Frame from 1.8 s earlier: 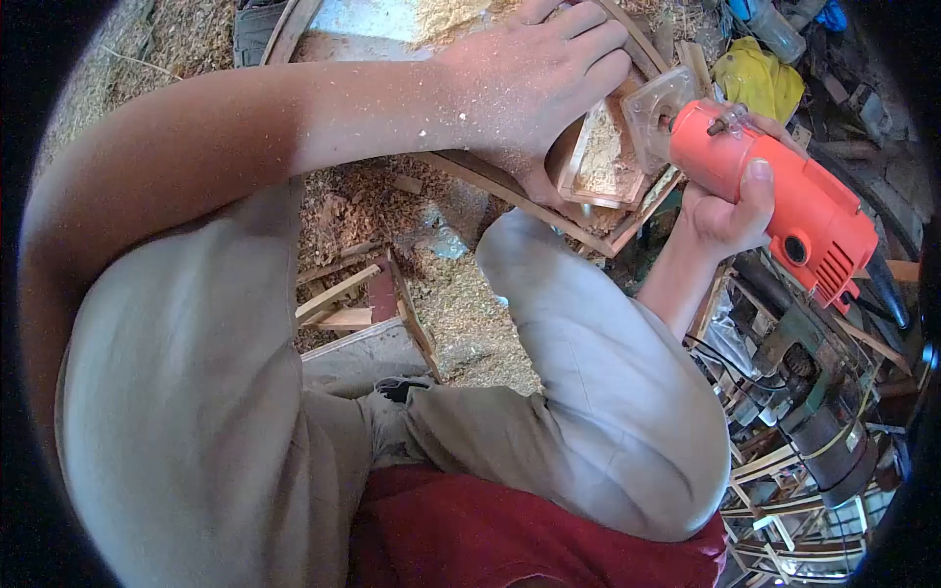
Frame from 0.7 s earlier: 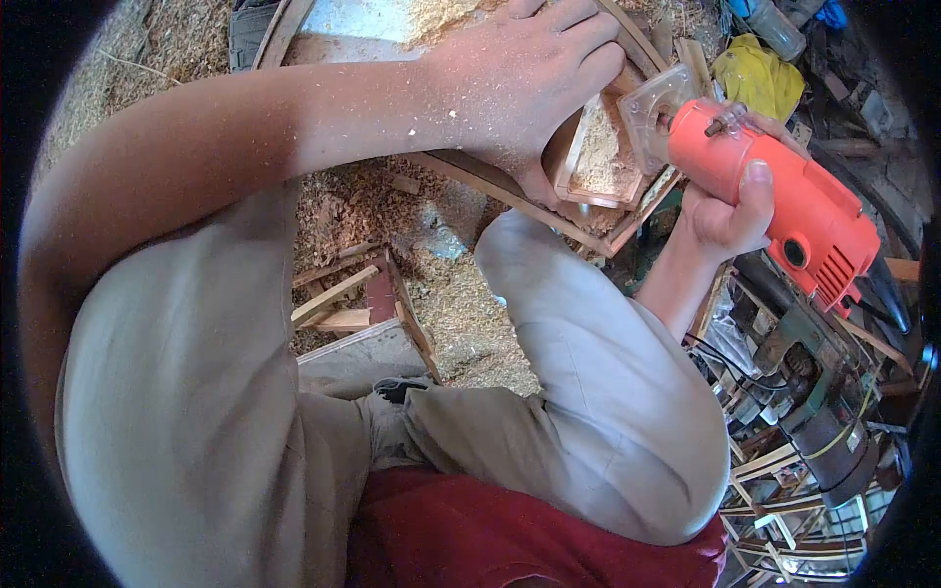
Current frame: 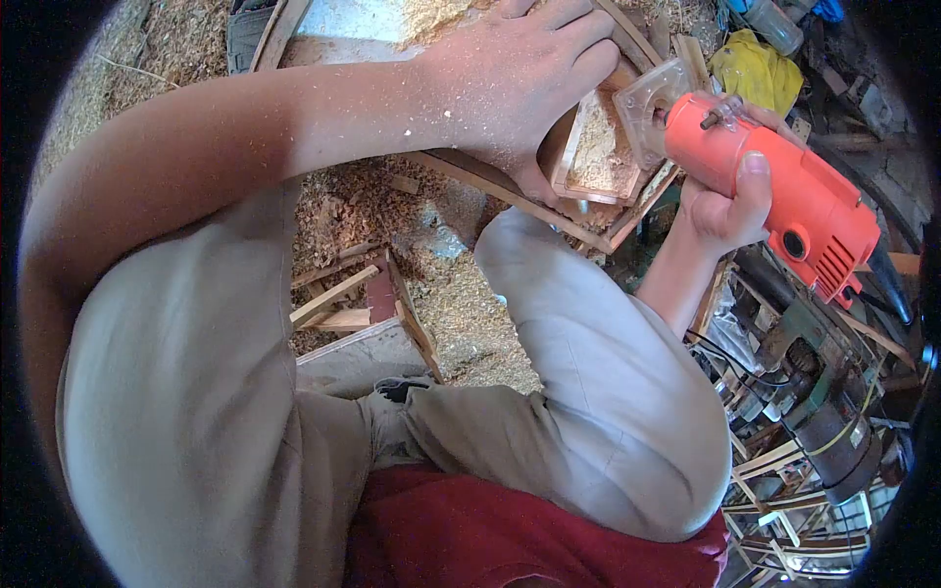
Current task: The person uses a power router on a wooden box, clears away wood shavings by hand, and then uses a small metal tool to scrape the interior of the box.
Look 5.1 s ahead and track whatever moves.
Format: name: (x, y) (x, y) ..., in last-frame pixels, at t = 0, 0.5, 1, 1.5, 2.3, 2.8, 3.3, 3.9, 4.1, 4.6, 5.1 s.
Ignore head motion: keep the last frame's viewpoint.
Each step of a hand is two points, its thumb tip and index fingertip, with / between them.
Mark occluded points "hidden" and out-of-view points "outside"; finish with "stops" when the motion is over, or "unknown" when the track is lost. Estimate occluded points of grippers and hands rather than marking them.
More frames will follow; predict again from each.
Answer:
orange trim router: (760, 182) (752, 195) (747, 205) (744, 210) (776, 243) (775, 253) (777, 269) (778, 260) (767, 242) (745, 230) (733, 225)
small square wooden box frame: (603, 143) (602, 143) (600, 143) (600, 142) (614, 142) (629, 142) (636, 164) (633, 152) (624, 141) (609, 139) (604, 143)
left hand: (566, 102)/(582, 57) (569, 102)/(582, 59) (565, 104)/(583, 57) (565, 102)/(587, 56) (557, 189)/(610, 60) (543, 173)/(685, 73) (573, 174)/(712, 127) (574, 165)/(687, 108) (558, 143)/(677, 77) (545, 148)/(683, 51) (536, 136)/(672, 33)
right hand: (745, 151)/(789, 122) (742, 171)/(786, 141) (734, 184)/(779, 150) (736, 198)/(779, 154) (810, 263)/(810, 214) (800, 270)/(805, 222) (796, 286)/(807, 243) (792, 274)/(811, 231) (770, 247)/(803, 205) (746, 240)/(784, 182) (736, 235)/(777, 175)

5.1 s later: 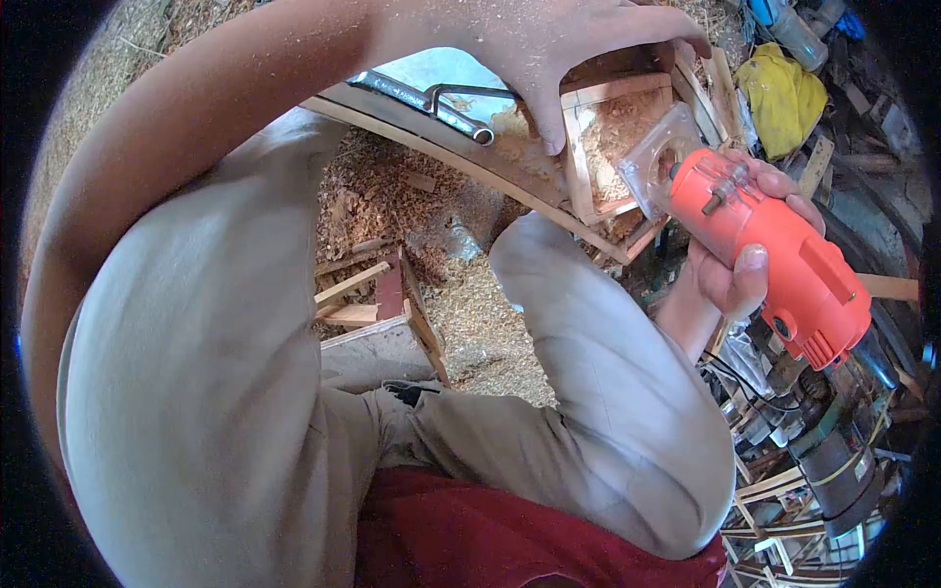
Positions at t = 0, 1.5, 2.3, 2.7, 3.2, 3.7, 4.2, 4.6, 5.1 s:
orange trim router: (754, 240) (759, 219) (760, 219) (756, 229) (764, 210) (764, 215) stops
left hand: (553, 136)/(696, 35) (568, 143)/(669, 19) (546, 155)/(578, 147) (543, 154)/(574, 145) (539, 149)/(570, 145) (543, 146)/(558, 140) (553, 149)/(571, 141) (548, 145)/(553, 139) (554, 145)/(567, 141)
right hand: (757, 250)/(801, 189) (753, 213)/(801, 160) (754, 219)/(798, 164) (742, 223)/(797, 172) (749, 193)/(801, 148) (750, 202)/(807, 160) (753, 219)/(802, 168) (750, 202)/(800, 155) (747, 207)/(801, 161)

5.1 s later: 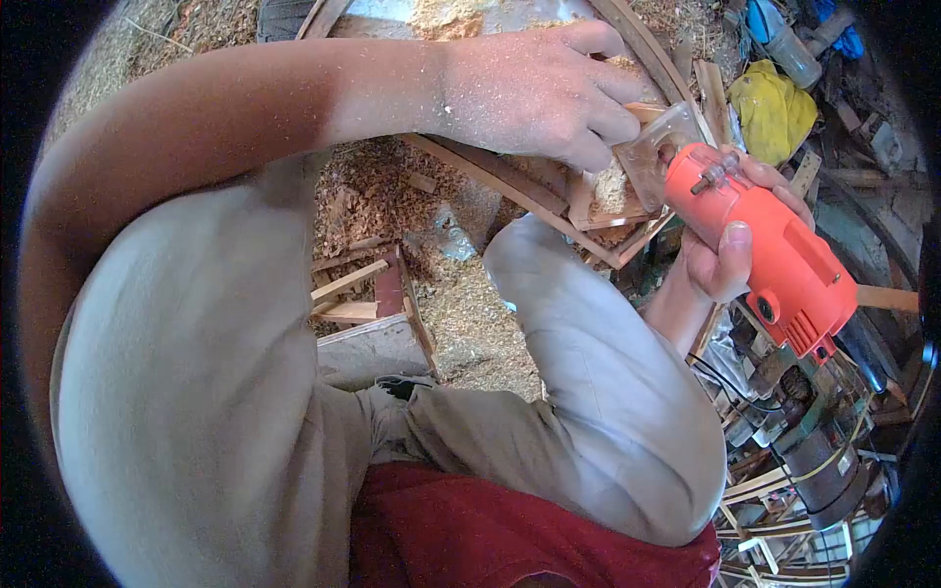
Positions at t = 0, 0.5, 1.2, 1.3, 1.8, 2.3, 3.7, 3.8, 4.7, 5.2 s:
orange trim router: (748, 232) (745, 239) (743, 243) (744, 243) (744, 246) (744, 249) (743, 254) (742, 255) (791, 272) (767, 268)
left hand: (566, 156)/(578, 154) (568, 159)/(570, 151) (569, 157)/(578, 156) (569, 157)/(579, 157) (571, 159)/(583, 160) (570, 158)/(582, 159) (569, 156)/(581, 153) (570, 155)/(580, 154) (581, 153)/(608, 152) (575, 159)/(606, 153)
right hand: (738, 221)/(789, 182) (729, 222)/(787, 195) (734, 230)/(785, 192) (734, 232)/(784, 193) (734, 234)/(785, 198) (732, 240)/(782, 201) (729, 248)/(780, 209) (730, 249)/(780, 212) (815, 297)/(828, 252) (791, 286)/(802, 232)

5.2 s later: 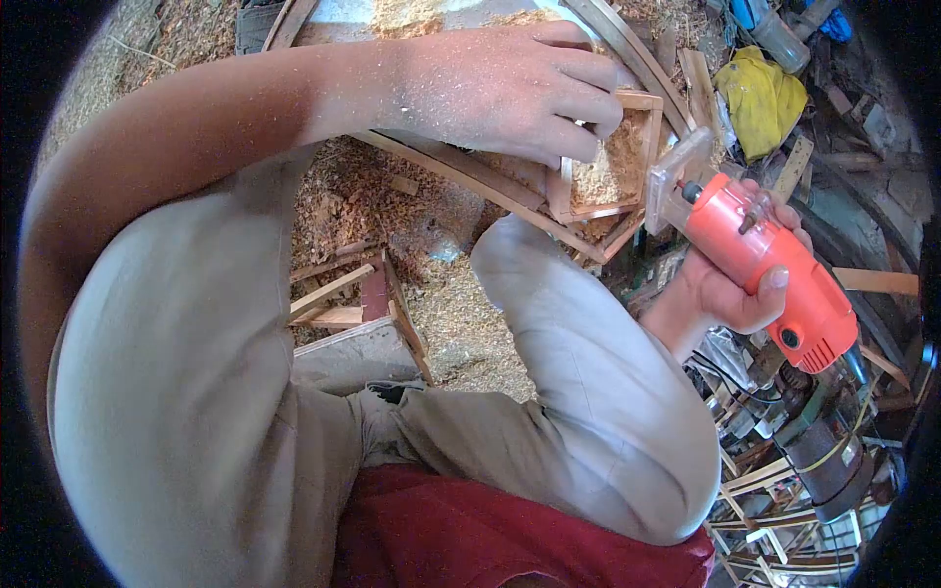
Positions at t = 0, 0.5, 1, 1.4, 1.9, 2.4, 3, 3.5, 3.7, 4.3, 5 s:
orange trim router: (756, 254) (733, 244) (725, 241) (728, 234) (733, 224) (729, 234) (741, 211) (739, 209) (734, 220) (728, 231) (746, 200)
left hand: (544, 151)/(575, 143) (540, 152)/(566, 146) (540, 153)/(566, 145) (537, 147)/(562, 140) (543, 146)/(564, 137) (545, 148)/(561, 135) stops
right hand: (782, 272)/(792, 215) (726, 242)/(777, 204) (716, 241)/(766, 193) (717, 225)/(770, 181) (720, 208)/(772, 172) (719, 226)/(766, 182) (726, 194)/(776, 152) (725, 191)/(772, 149) (723, 205)/(773, 165) (716, 223)/(774, 188) (730, 181)/(774, 138)

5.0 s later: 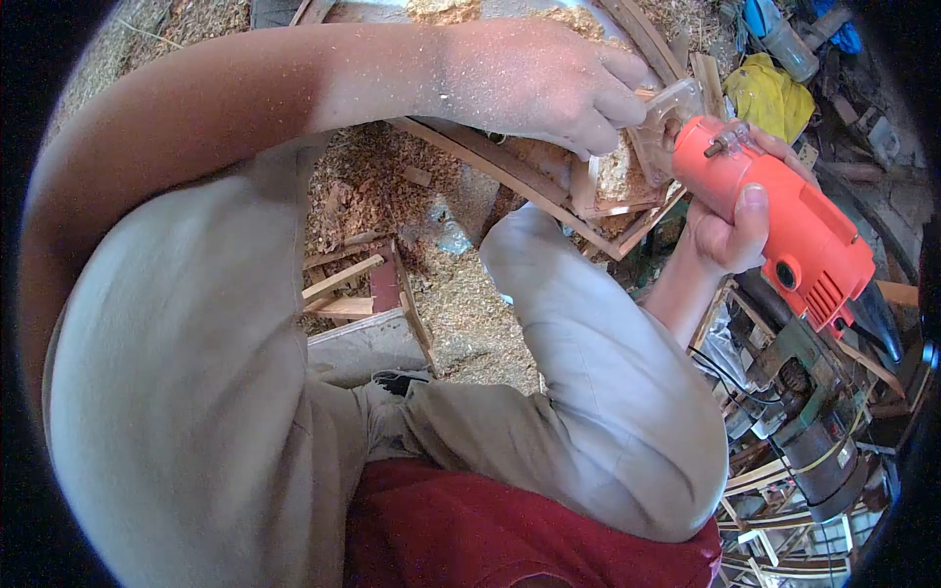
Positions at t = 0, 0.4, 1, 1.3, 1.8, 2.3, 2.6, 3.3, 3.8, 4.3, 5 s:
orange trim router: (762, 207) (750, 228) (741, 246) (740, 250) (737, 253) (736, 254) (735, 255) (734, 259) (779, 274) (771, 266) (768, 230)
left hand: (572, 144)/(587, 130) (572, 145)/(585, 132) (558, 165)/(601, 132) (569, 150)/(582, 133) (571, 152)/(583, 135) (571, 153)/(581, 135) (569, 153)/(580, 136) (567, 154)/(582, 137) (559, 177)/(620, 150) (576, 157)/(694, 83) (569, 148)/(642, 45)
right hand: (748, 189)/(790, 151) (739, 213)/(788, 180) (732, 238)/(784, 203) (729, 240)/(783, 212) (727, 249)/(780, 208) (724, 249)/(780, 210) (723, 245)/(778, 213) (726, 258)/(776, 221) (807, 301)/(809, 245) (796, 293)/(806, 243) (772, 235)/(810, 189)

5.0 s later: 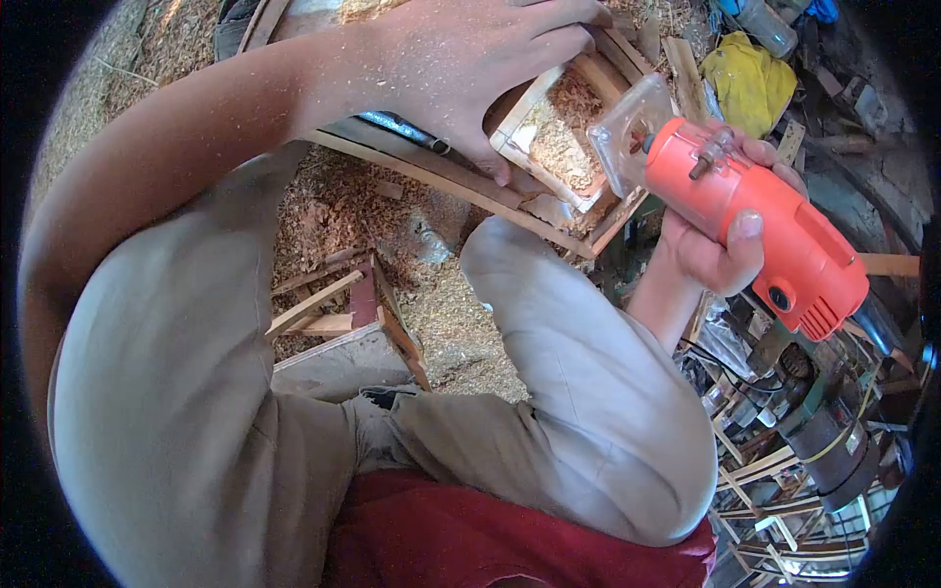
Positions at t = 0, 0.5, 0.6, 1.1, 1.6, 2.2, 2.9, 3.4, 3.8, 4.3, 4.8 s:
orange trim router: (741, 210) (727, 192) (723, 189) (799, 246) (731, 210) (724, 203) (711, 212) (708, 216) (702, 220) (717, 213) (713, 214)
right hand: (746, 215)/(787, 160) (719, 180)/(764, 122) (714, 180)/(763, 120) (828, 279)/(839, 206) (732, 211)/(770, 146) (720, 201)/(758, 136) (693, 195)/(749, 146) (686, 199)/(748, 149) (682, 213)/(745, 158) (703, 203)/(757, 150) (695, 197)/(755, 150)

